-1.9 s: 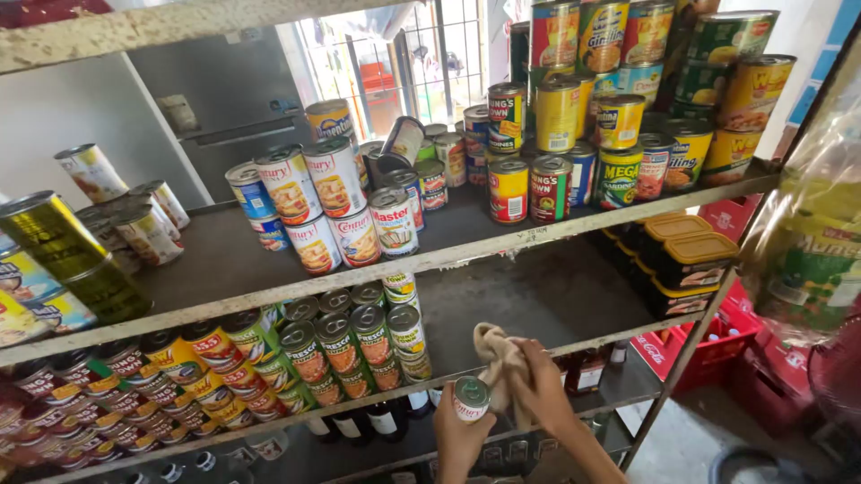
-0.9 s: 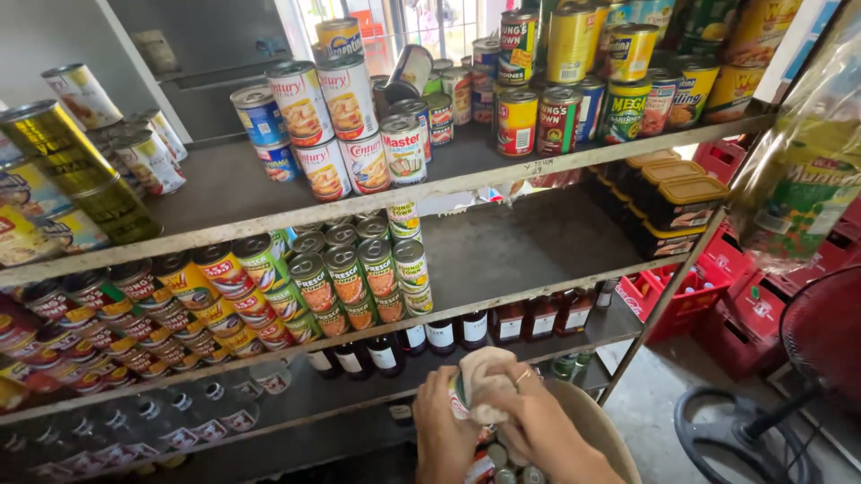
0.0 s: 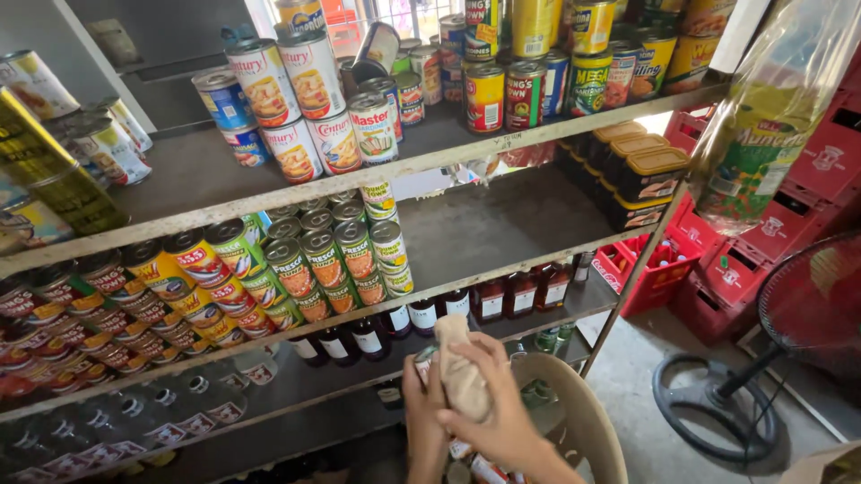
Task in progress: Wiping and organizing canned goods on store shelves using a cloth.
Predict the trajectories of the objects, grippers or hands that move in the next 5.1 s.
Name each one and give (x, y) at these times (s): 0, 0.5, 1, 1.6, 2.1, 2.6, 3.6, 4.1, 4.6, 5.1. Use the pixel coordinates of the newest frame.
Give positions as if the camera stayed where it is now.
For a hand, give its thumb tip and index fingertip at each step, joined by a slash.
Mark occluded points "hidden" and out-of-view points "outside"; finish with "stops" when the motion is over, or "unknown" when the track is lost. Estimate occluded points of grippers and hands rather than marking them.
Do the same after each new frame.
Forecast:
beige cloth: (461, 368) (454, 362) (450, 370) (458, 365) (463, 364) (470, 382) (474, 371) (442, 372) (433, 356) (433, 359)
white Century Tuna can: (428, 367) (431, 398) (414, 372) (418, 372) (421, 371) (443, 391) (444, 387) (406, 375) hidden hidden
left hand: (432, 371)/(427, 361) (411, 403)/(431, 384) (401, 373)/(436, 361) (421, 361)/(451, 344) (426, 361)/(439, 354) (422, 371)/(421, 358) (409, 366)/(437, 358) (408, 367)/(411, 348) (410, 357)/(422, 343) (415, 362)/(427, 345)
right hand: (453, 412)/(456, 349) (469, 399)/(469, 364) (459, 403)/(468, 372) (466, 408)/(464, 369) (478, 398)/(480, 359) (474, 394)/(472, 365) (468, 367)/(467, 345) (469, 396)/(462, 355) (449, 390)/(434, 360) (461, 375)/(434, 349)

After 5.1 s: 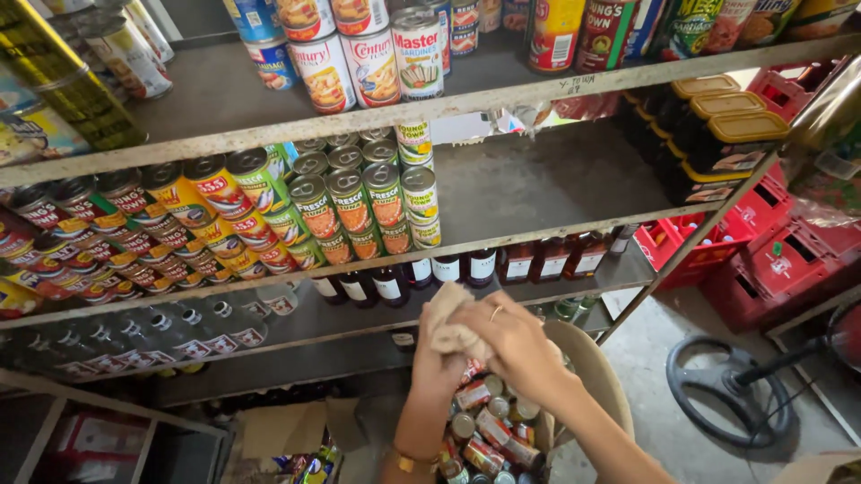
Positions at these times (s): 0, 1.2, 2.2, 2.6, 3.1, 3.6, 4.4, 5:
beige cloth: (456, 324) (433, 337) (487, 297) (467, 294) (478, 298) (489, 309) (464, 236) (562, 172)
white Century Tuna can: hidden hidden (468, 330) (466, 350) (464, 337) (462, 322) (478, 297) (486, 284)
left hand: (435, 317)/(450, 301) (432, 327)/(437, 310) (469, 340)/(450, 306) (472, 333)/(455, 303) (501, 332)/(474, 294) (496, 336)/(471, 305) (444, 331)/(466, 316) (492, 273)/(482, 267)
right hand: (484, 344)/(459, 314) (453, 358)/(441, 321) (494, 303)/(482, 280) (474, 315)/(466, 280) (491, 340)/(483, 307) (511, 352)/(479, 321) (489, 322)/(492, 280) (539, 236)/(556, 217)

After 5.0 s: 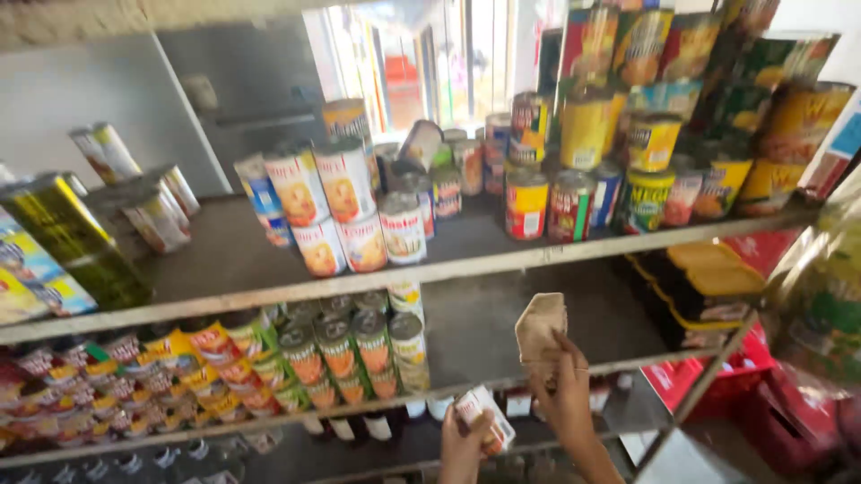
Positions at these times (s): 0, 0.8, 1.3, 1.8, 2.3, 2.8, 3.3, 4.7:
beige cloth: (541, 336) (541, 369) (541, 369) (541, 369) (541, 369) (541, 369) hidden (511, 469)
white Century Tuna can: (483, 419) (464, 349) (449, 356) (449, 358) hidden hidden hidden (447, 360)
white Master sardines can: (402, 229) (402, 229) (402, 229) (402, 229) (416, 223) (423, 224) (480, 343) outside
left hand: (489, 408)/(479, 398) (474, 378)/(447, 356) (465, 387)/(440, 363) (461, 381)/(445, 362) (424, 254)/(404, 214) (424, 256)/(409, 223) (503, 363)/(481, 313) outside/(487, 477)
right hand: (534, 373)/(550, 353) (468, 371)/(470, 344) (454, 376)/(458, 352) (454, 375)/(457, 355) (450, 243)/(436, 212) (425, 249)/(451, 198) (488, 361)/(508, 305) outside

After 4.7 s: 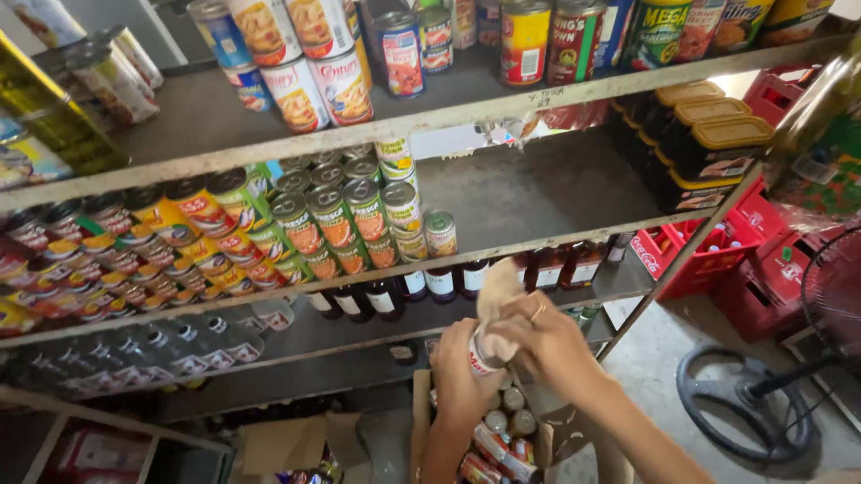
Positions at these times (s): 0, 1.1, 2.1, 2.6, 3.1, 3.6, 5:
beige cloth: (499, 312) (507, 364) (499, 318) (490, 337) (494, 319) (483, 323) (478, 306)
white Master sardines can: (484, 352) (478, 353) (461, 339) (465, 347) (458, 327) (453, 328) (484, 372)
left hand: (503, 362)/(478, 327) (459, 329)/(477, 323) (433, 321)/(454, 306) (437, 317)/(460, 317) (443, 314)/(468, 310) (447, 322)/(473, 314) (450, 327)/(471, 314)
right hand: (524, 355)/(495, 336) (508, 333)/(499, 309) (516, 353)/(502, 321) (496, 348)/(490, 310) (511, 364)/(490, 340) (497, 370)/(474, 349) (492, 355)/(484, 310)

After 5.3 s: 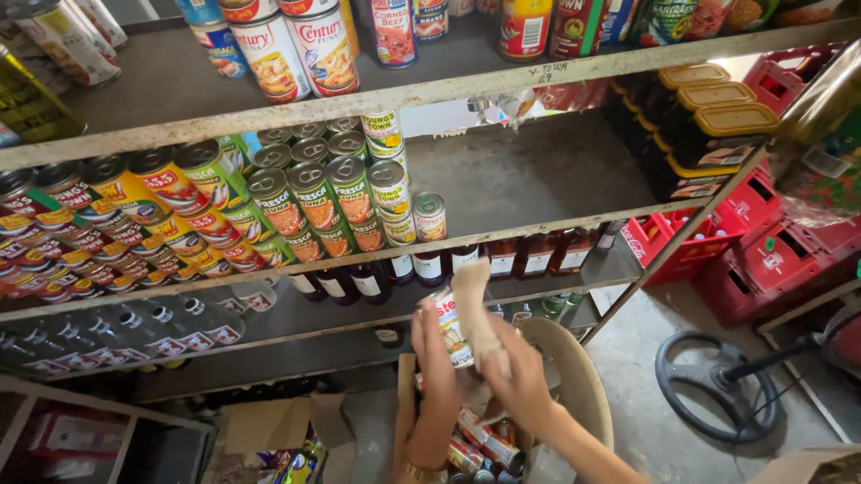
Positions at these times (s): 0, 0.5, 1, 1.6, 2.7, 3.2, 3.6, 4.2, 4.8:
beige cloth: (479, 316) (474, 323) (478, 303) (477, 310) (518, 319) (515, 315) (547, 287) (513, 220) (524, 211)
white Master sardines can: (449, 329) (450, 340) (464, 340) (460, 342) (495, 340) (497, 337) (476, 301) (473, 244) (422, 175)
left hand: (427, 308)/(444, 309) (430, 314)/(450, 314) (436, 313)/(464, 311) (431, 316)/(458, 310) (532, 335)/(521, 310) (529, 333)/(515, 302) (499, 287)/(480, 274) (489, 245)/(461, 223) (401, 208)/(389, 184)
right hand: (486, 356)/(484, 316) (485, 338)/(476, 300) (493, 322)/(481, 288) (496, 327)/(482, 292) (528, 349)/(517, 314) (533, 335)/(515, 317) (548, 272)/(560, 253) (514, 231)/(510, 206) (425, 203)/(428, 176)

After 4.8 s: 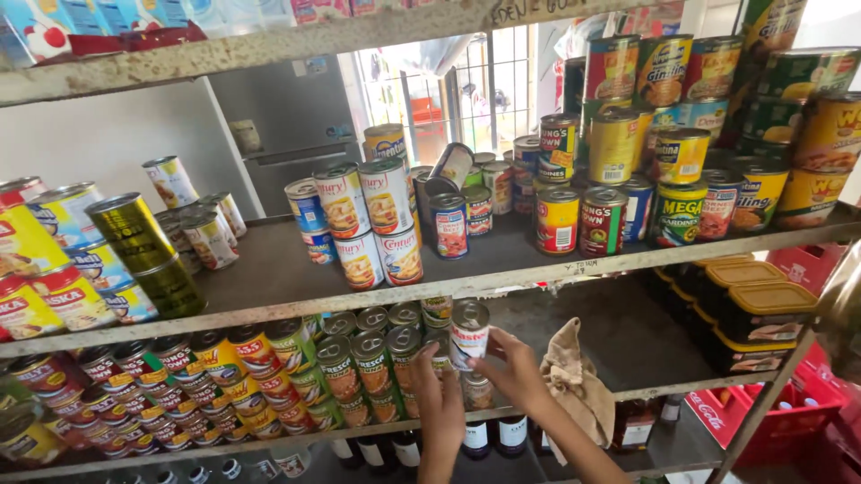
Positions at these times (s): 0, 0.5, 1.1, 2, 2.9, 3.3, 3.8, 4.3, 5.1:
beige cloth: (576, 383) (576, 383) (576, 383) (576, 383) (576, 383) (570, 389) (573, 424) (592, 466) outside
white Master sardines can: (468, 336) (441, 324) (440, 332) (438, 320) stops
white Century Tuna can: (386, 196) (386, 196) (386, 196) (390, 190) (537, 407) (531, 441) (562, 482) outside outside
left hand: (449, 368)/(438, 345) (429, 367)/(422, 343) (437, 370)/(428, 344) (378, 221)/(366, 181) (553, 396)/(541, 382) (559, 446)/(538, 428) outside/(574, 464) outside/(578, 474) outside/(550, 481)
right hand: (471, 364)/(473, 337) (442, 344)/(444, 315) (444, 345)/(453, 315) (391, 209)/(411, 173) (566, 389)/(560, 367) (580, 400)/(580, 386) (579, 455)/(561, 424) outside/(584, 457) outside

